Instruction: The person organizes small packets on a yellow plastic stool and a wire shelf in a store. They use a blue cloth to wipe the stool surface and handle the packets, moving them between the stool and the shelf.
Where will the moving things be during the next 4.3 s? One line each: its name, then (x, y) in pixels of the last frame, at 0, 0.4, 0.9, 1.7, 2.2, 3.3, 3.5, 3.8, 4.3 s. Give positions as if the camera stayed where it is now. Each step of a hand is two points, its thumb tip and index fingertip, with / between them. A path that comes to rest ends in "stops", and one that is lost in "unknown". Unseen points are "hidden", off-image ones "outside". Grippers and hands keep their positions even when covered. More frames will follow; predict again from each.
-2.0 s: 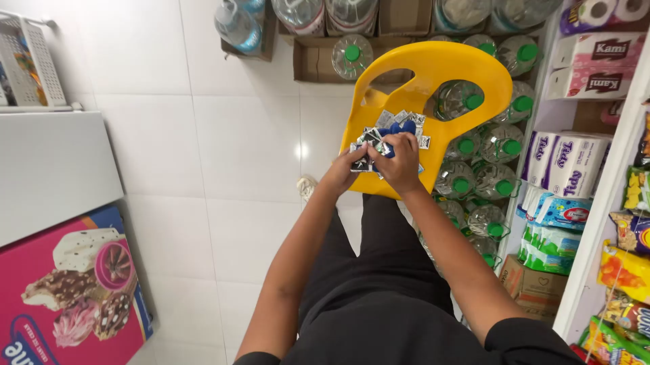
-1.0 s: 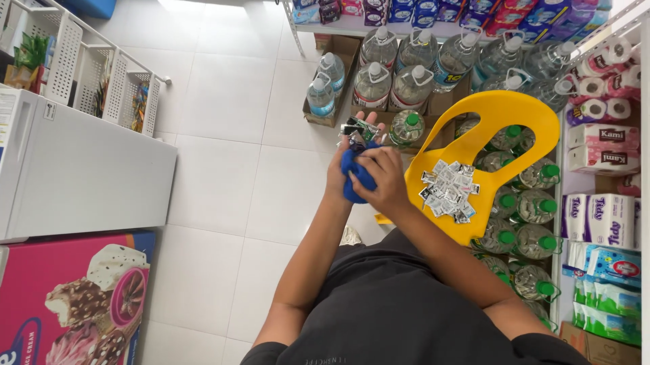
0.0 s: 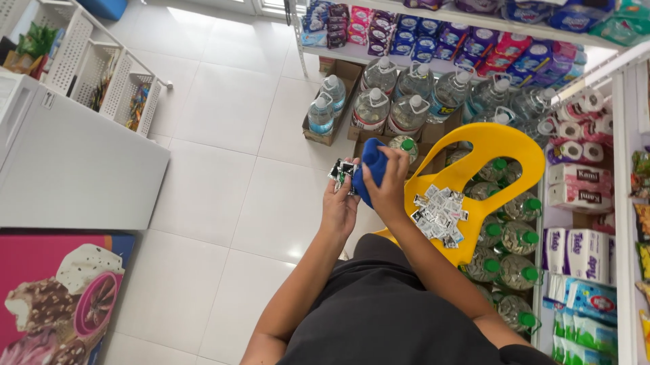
blue cloth: (370, 170) (360, 163) (338, 125) (378, 42) (400, 23) (415, 44) (415, 51) (417, 45) (425, 25)
bunch of dark and green sachets: (344, 175) (336, 168) (297, 135) (343, 47) outside outside outside outside outside
left hand: (349, 173)/(346, 163) (346, 174)/(342, 165) (301, 130)/(292, 131) (349, 40)/(341, 44) outside outside outside outside outside
right hand: (364, 166)/(379, 148) (352, 162)/(368, 145) (349, 101)/(352, 101) (369, 31)/(383, 20) (391, 11)/(395, 5) (420, 22)/(423, 26) (418, 31)/(423, 34) (420, 25)/(426, 29) outside/(439, 10)

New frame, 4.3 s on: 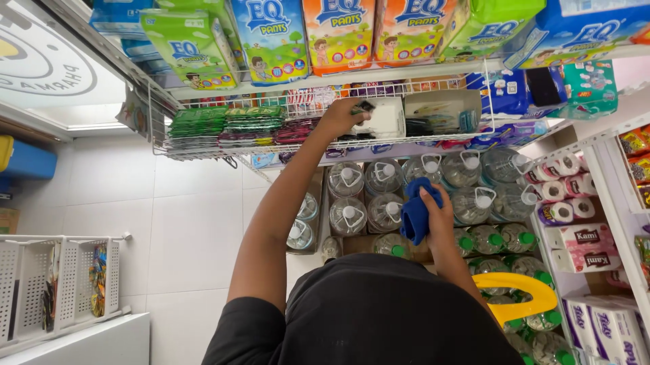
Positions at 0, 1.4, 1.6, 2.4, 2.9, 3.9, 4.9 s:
blue cloth: (417, 211) (296, 235) (318, 251) (299, 245) (313, 235) (319, 258) (318, 254)
bunch of dark and green sachets: (363, 107) (258, 248) (268, 253) (292, 258) (296, 260) (302, 272) (292, 268)
left hand: (372, 116)/(368, 106) (260, 248)/(245, 242) (275, 248)/(259, 241) (299, 257)/(294, 244) (300, 272)/(287, 251) (296, 278)/(285, 264) (290, 276)/(293, 282)
right hand: (418, 188)/(427, 184) (289, 221)/(283, 204) (297, 262)/(289, 241) (283, 238)/(286, 221) (295, 218)/(295, 219) (299, 259)/(293, 242) (296, 258)/(290, 243)

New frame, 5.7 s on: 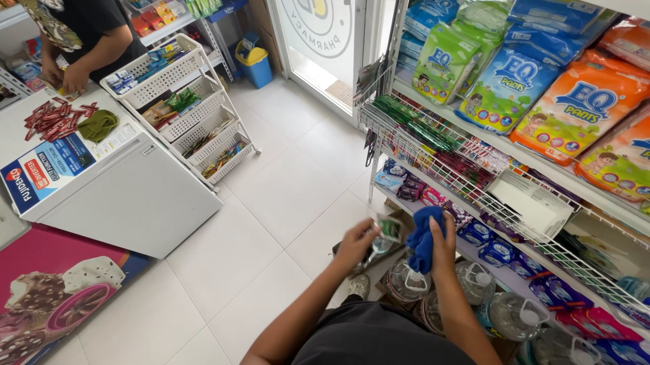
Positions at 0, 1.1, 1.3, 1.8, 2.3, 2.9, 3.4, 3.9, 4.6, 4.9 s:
blue cloth: (424, 237) (451, 215) (452, 216) (493, 245) (497, 251) (486, 252) (485, 267) (488, 274) (462, 294) (404, 327)
bunch of dark and green sachets: (386, 233) (457, 178) (458, 180) (492, 207) (534, 188) (510, 214) (512, 224) (516, 218) hidden hidden
left hand: (384, 232)/(381, 235) (457, 153)/(448, 165) (458, 159)/(450, 168) (488, 206)/(509, 201) (527, 187)/(542, 181) (506, 197)/(515, 202) (510, 213)/(507, 209) (520, 209)/(510, 204) (465, 228)/(465, 224) (419, 257)/(419, 247)
right hand: (426, 222)/(431, 213) (451, 186)/(453, 179) (453, 193)/(459, 187) (484, 221)/(492, 215) (506, 237)/(510, 237) (496, 235)/(499, 237) (496, 250)/(498, 251) (501, 258)/(500, 254) (449, 270)/(466, 227) (390, 305)/(402, 259)

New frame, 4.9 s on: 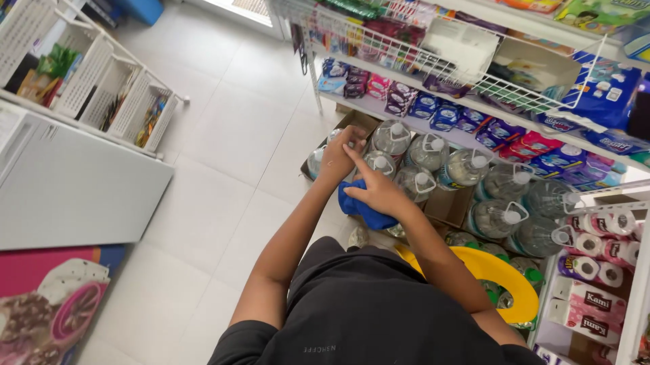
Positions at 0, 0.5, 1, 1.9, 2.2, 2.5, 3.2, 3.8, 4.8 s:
blue cloth: (363, 205) (328, 307) outside outside outside outside outside outside outside
green and black sachet: hidden hidden hidden hidden hidden hidden hidden (428, 361) (366, 358)
left hand: (365, 144)/(363, 135) (324, 235)/(321, 228) (318, 319)/(316, 309) outside/(266, 361) (302, 352)/(295, 347) (381, 363)/(379, 358) outside outside/(402, 362) outside/(364, 359)
right hand: (345, 192)/(345, 148) (306, 294)/(305, 253) outside/(305, 342) outside outside (457, 364)/(455, 362) (434, 346)/(439, 344) (437, 363)/(435, 364) (419, 348)/(421, 349)

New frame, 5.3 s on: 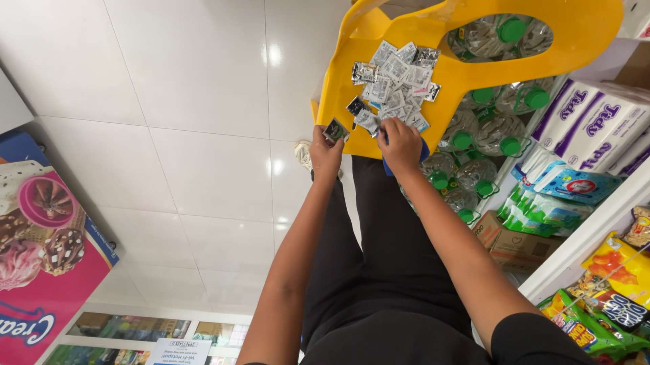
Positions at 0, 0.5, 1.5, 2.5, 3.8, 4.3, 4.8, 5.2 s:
blue cloth: (412, 158) (428, 128) (382, 94) (341, 195) (388, 117) (360, 135) (353, 141) (376, 143)
green and black sachet: (334, 131) (319, 143) (306, 153) (297, 159) (327, 128) (322, 124) stops
bunch of black and silver sachets: hidden hidden (376, 66) (329, 158) (339, 143) (334, 140) (317, 141) (323, 121)
left hand: (339, 141)/(330, 133) (324, 152)/(317, 133) (313, 167)/(309, 146) (319, 161)/(310, 155) (334, 145)/(330, 141) (330, 141)/(325, 137) (317, 147)/(309, 145) (326, 134)/(322, 138)
right hand: (382, 130)/(383, 130) (390, 105)/(395, 97) (384, 65)/(378, 62) (331, 165)/(334, 156) (366, 88)/(372, 74) (341, 120)/(341, 101) (340, 122)/(347, 118) (370, 120)/(375, 108)

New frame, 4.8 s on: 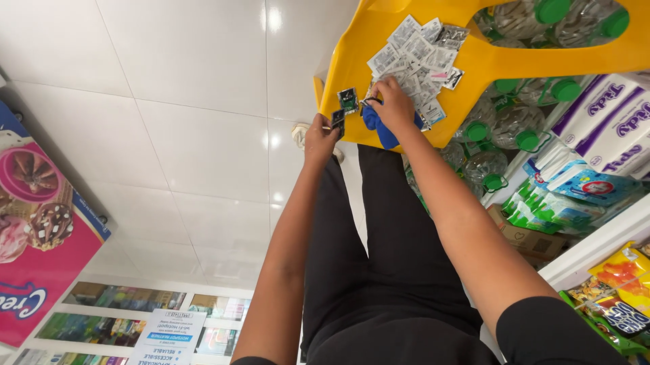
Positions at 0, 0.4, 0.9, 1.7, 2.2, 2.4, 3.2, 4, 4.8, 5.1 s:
blue cloth: (381, 125) (408, 127) (407, 136) (483, 118) (425, 133) (439, 123) (438, 156) (321, 211) (373, 160) (370, 141)
bunch of black and silver sachets: (338, 123) (350, 99) (382, 99) (389, 101) (378, 110) (375, 115) (380, 154) (305, 204) (315, 139) (321, 137)
left hand: (338, 130)/(330, 127) (354, 115)/(349, 119) (391, 104)/(377, 110) (389, 97)/(394, 79) (380, 107)/(382, 91) (379, 108)/(382, 95) (390, 155)/(390, 132) (315, 213)/(310, 191) (321, 143)/(313, 133) (329, 140)/(322, 131)
right hand: (367, 102)/(375, 97) (403, 100)/(411, 86) (395, 101)/(399, 90) (445, 90)/(444, 97) (441, 99)/(452, 84) (443, 94)/(458, 85) (403, 151)/(395, 153) (311, 191)/(322, 183) (380, 139)/(392, 129) (387, 122)/(390, 124)

